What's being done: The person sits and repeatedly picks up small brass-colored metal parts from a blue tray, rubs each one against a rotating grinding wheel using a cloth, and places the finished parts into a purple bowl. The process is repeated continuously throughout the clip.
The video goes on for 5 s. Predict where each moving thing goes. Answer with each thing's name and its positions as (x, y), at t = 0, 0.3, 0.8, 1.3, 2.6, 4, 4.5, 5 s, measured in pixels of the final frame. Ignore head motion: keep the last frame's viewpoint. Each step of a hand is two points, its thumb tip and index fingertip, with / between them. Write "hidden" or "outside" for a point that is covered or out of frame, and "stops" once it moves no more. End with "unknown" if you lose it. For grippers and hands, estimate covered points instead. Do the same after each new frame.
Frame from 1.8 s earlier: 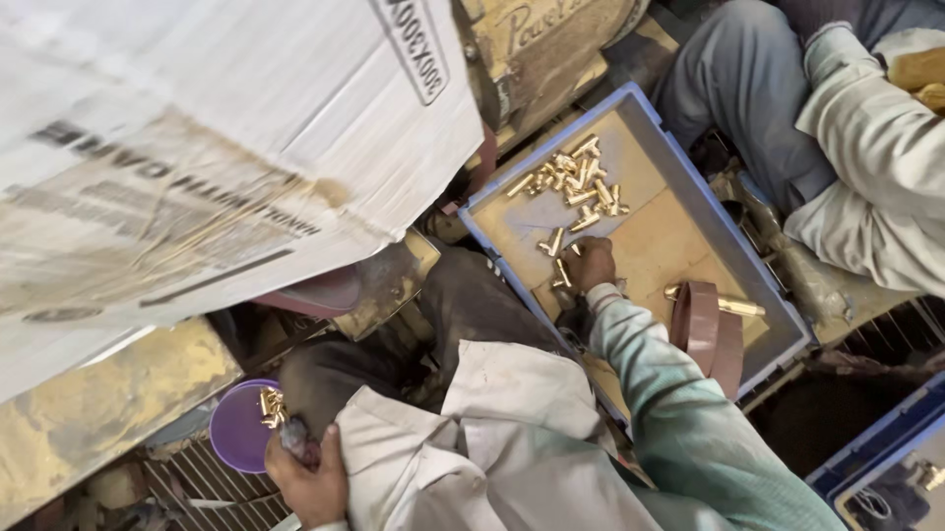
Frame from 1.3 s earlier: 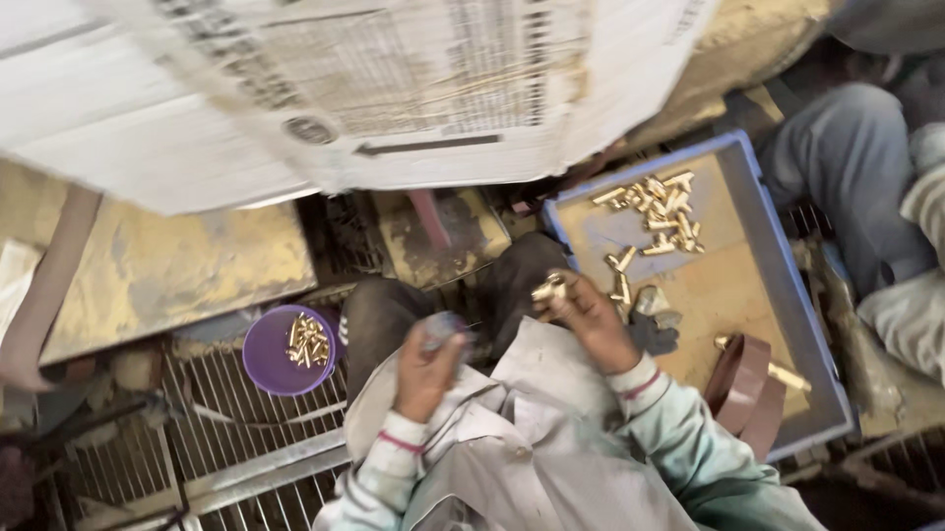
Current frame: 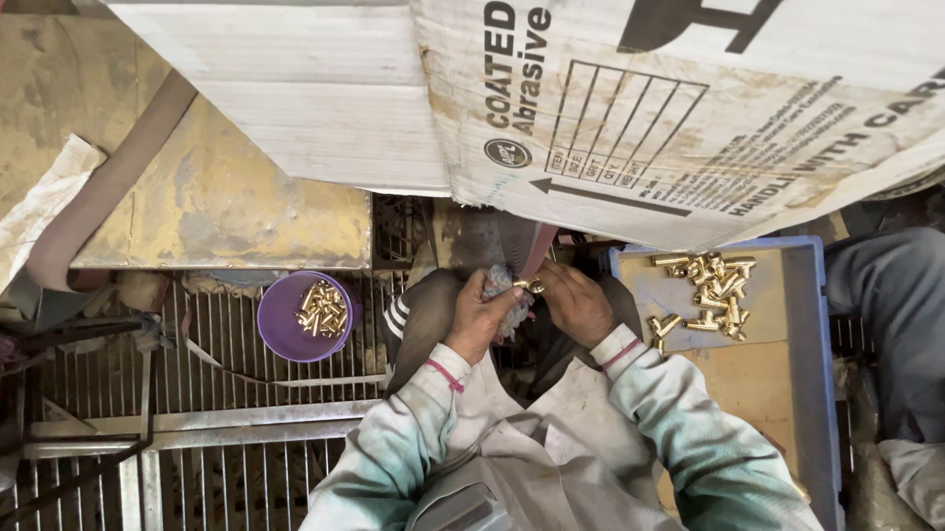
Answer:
blue-grey cloth rag: (501, 289) (498, 284) (496, 284) (490, 279) (506, 318) (488, 280) (492, 289) (424, 371)
brass tee fitting: (530, 285) (527, 281) (523, 284) (521, 289) (539, 326) (517, 285) (530, 295) (432, 338)
left hand: (518, 289)/(512, 276) (514, 285)/(507, 275) (515, 284)/(506, 275) (507, 280)/(501, 268) (521, 322)/(515, 308) (505, 280)/(497, 270) (507, 304)/(495, 277) (420, 361)/(427, 360)
right hand: (545, 287)/(537, 267) (538, 286)/(533, 272) (528, 285)/(528, 270) (526, 271)/(518, 276) (551, 334)/(546, 307) (523, 270)/(518, 261) (548, 301)/(550, 286) (507, 377)/(499, 355)

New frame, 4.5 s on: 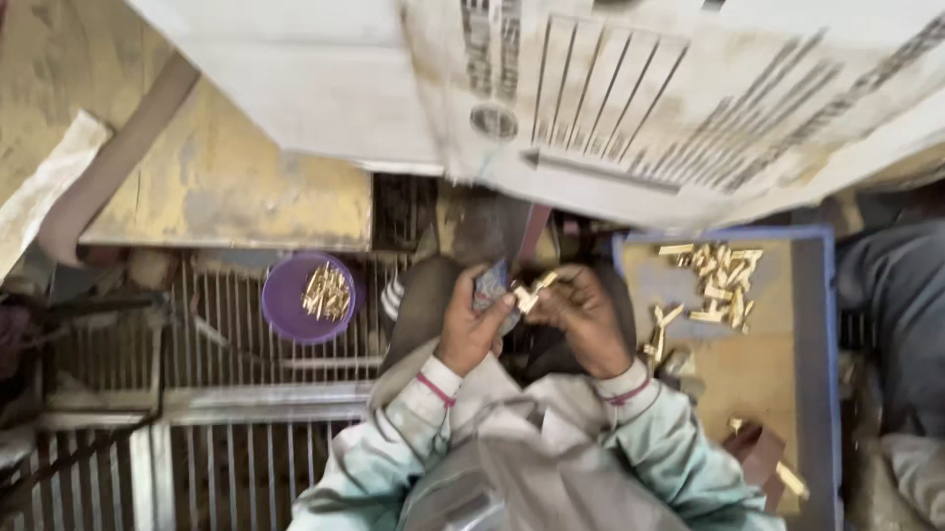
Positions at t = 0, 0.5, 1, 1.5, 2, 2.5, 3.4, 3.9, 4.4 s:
blue-grey cloth rag: (492, 286) (425, 366) (475, 370) (551, 355) (564, 356) (545, 362) (500, 310) (498, 296) (494, 293)
brass tee fitting: (530, 294) (430, 339) hidden hidden hidden hidden hidden hidden hidden
brass tee fitting: (709, 313) (709, 313) (709, 313) (709, 313) (718, 341) (571, 340) (528, 302) (526, 293) (521, 293)
left hand: (506, 301)/(495, 274) (420, 357)/(427, 356) (487, 371)/(483, 361) (565, 361)/(561, 354) (574, 364)/(570, 358) (553, 371)/(552, 356) (513, 314)/(508, 302) (514, 295)/(509, 282) (511, 290)/(504, 281)
right hand: (547, 298)/(549, 284) (505, 373)/(498, 352) (600, 342)/(597, 331) (742, 326)/(741, 337) (743, 345)/(736, 340) (597, 367)/(597, 335) (543, 311)/(538, 290) (539, 296)/(534, 280) (522, 293)/(524, 281)

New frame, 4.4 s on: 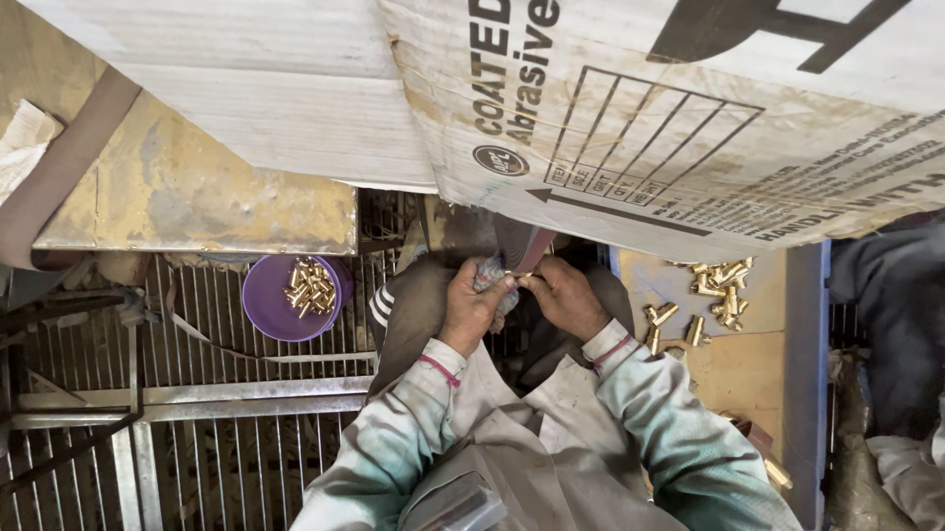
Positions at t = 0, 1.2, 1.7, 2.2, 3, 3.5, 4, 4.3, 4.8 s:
blue-grey cloth rag: (493, 280) (504, 301) (500, 343) (501, 293) (486, 277) (489, 276) (494, 279) (482, 306) (399, 355)
brass tee fitting: (518, 276) (539, 286) (531, 335) (531, 291) (522, 272) (514, 277) (522, 270) (530, 316) (403, 293)
left hand: (511, 278)/(503, 268) (523, 317)/(507, 281) (522, 357)/(516, 333) (515, 298)/(508, 280) (503, 278)/(496, 267) (505, 275)/(499, 261) (510, 284)/(501, 271) (492, 324)/(482, 290) (386, 340)/(392, 332)
right hand: (522, 281)/(524, 268) (545, 315)/(540, 286) (556, 340)/(536, 357) (550, 311)/(545, 287) (523, 280)/(527, 262) (524, 271)/(524, 247) (533, 257)/(516, 267) (544, 344)/(559, 326) (508, 379)/(503, 357)

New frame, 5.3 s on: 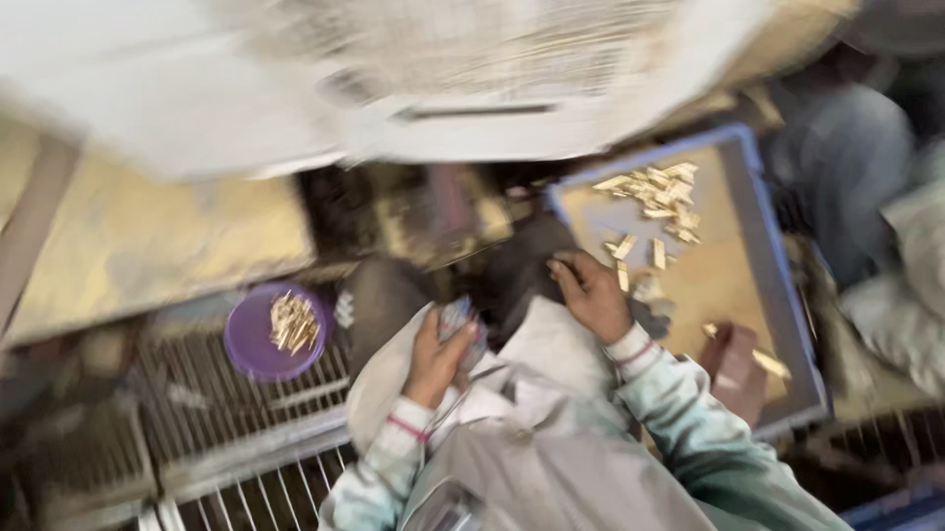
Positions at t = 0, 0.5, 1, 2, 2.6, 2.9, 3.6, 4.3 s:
blue-grey cloth rag: (459, 323) (517, 296) (519, 302) (485, 317) (441, 316) (458, 310) (449, 259) (444, 249)
brass tee fitting: hidden hidden hidden (546, 292) (489, 319) (488, 305) (472, 247) (468, 234)
left hand: (471, 320)/(464, 312) (530, 305)/(526, 299) (533, 312)/(531, 306) (496, 328)/(491, 300) (459, 329)/(455, 308) (475, 317)/(464, 298) (462, 254)/(456, 246) (458, 243)/(452, 236)
right hand: (557, 269)/(555, 260) (714, 229)/(751, 213) (641, 230)/(647, 215) (562, 283)/(553, 291) (487, 336)/(478, 311) (491, 312)/(485, 287) (487, 247)/(474, 229) (474, 241)/(472, 225)

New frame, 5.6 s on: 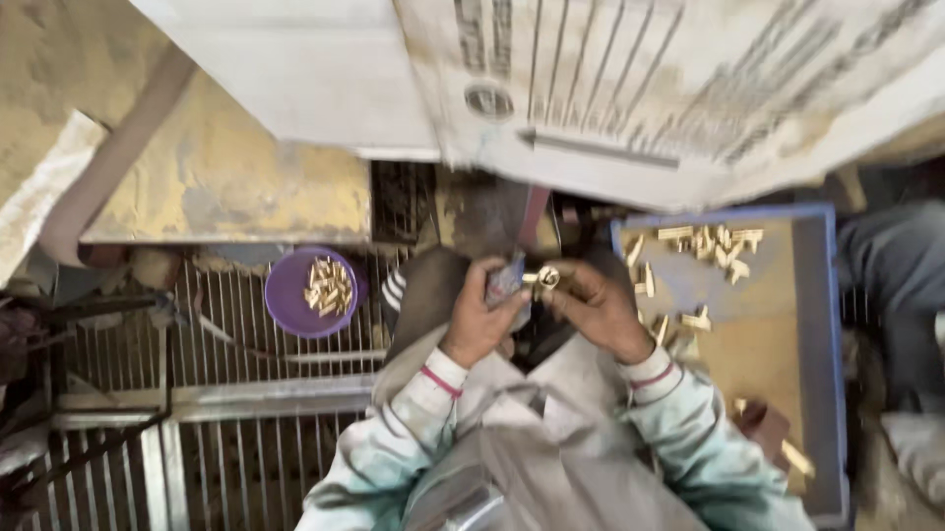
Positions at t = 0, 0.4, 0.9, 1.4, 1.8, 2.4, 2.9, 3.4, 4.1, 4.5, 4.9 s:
blue-grey cloth rag: (505, 282) (515, 326) (502, 313) (499, 272) (496, 268) (487, 269) (491, 274) (485, 305) (513, 325) (528, 335) (564, 324)
brass tee fitting: (542, 277) (553, 322) (537, 318) (529, 274) (528, 263) (510, 268) (522, 269) (535, 320) hidden hidden hidden
left hand: (524, 296)/(507, 271) (537, 345)/(525, 310) (520, 321)/(517, 304) (515, 271)/(511, 261) (515, 267)/(508, 256) (501, 268)/(497, 257) (509, 276)/(499, 264) (496, 311)/(489, 304) (528, 368)/(528, 352) (538, 349)/(532, 339) (574, 337)/(567, 335)
right hand: (549, 297)/(544, 271) (560, 335)/(564, 312) (556, 329)/(550, 301) (547, 275)/(534, 255) (535, 268)/(534, 251) (515, 261)/(517, 242) (529, 253)/(516, 265) (546, 337)/(566, 318) (480, 352)/(468, 325) (655, 325)/(659, 311) (748, 282)/(779, 264)

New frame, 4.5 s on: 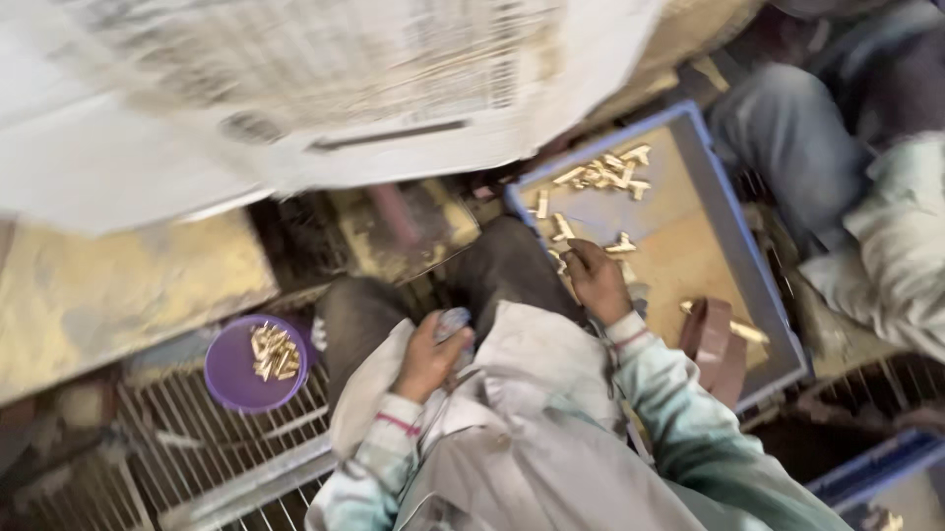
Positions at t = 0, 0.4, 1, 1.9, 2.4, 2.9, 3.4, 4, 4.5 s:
blue-grey cloth rag: (453, 323) (483, 298) (474, 302) (405, 328) (401, 293) (392, 277) (390, 276) (383, 273) (390, 276)
brass tee fitting: hidden hidden (603, 234) (435, 322) (425, 279) (415, 263) (410, 264) (416, 270) (421, 266)
left hand: (467, 332)/(460, 324) (495, 306)/(490, 306) (490, 301)/(485, 289) (425, 335)/(414, 312) (414, 294)/(404, 278) (407, 272)/(400, 263) (404, 270)/(397, 262) (399, 267)/(392, 258) (406, 274)/(398, 269)
right hand: (570, 260)/(571, 244) (645, 180)/(664, 153) (604, 218)/(599, 218) (441, 329)/(428, 302) (442, 278)/(426, 262) (425, 262)/(417, 247) (415, 267)/(411, 252) (413, 255)/(407, 252) (418, 247)/(413, 264)

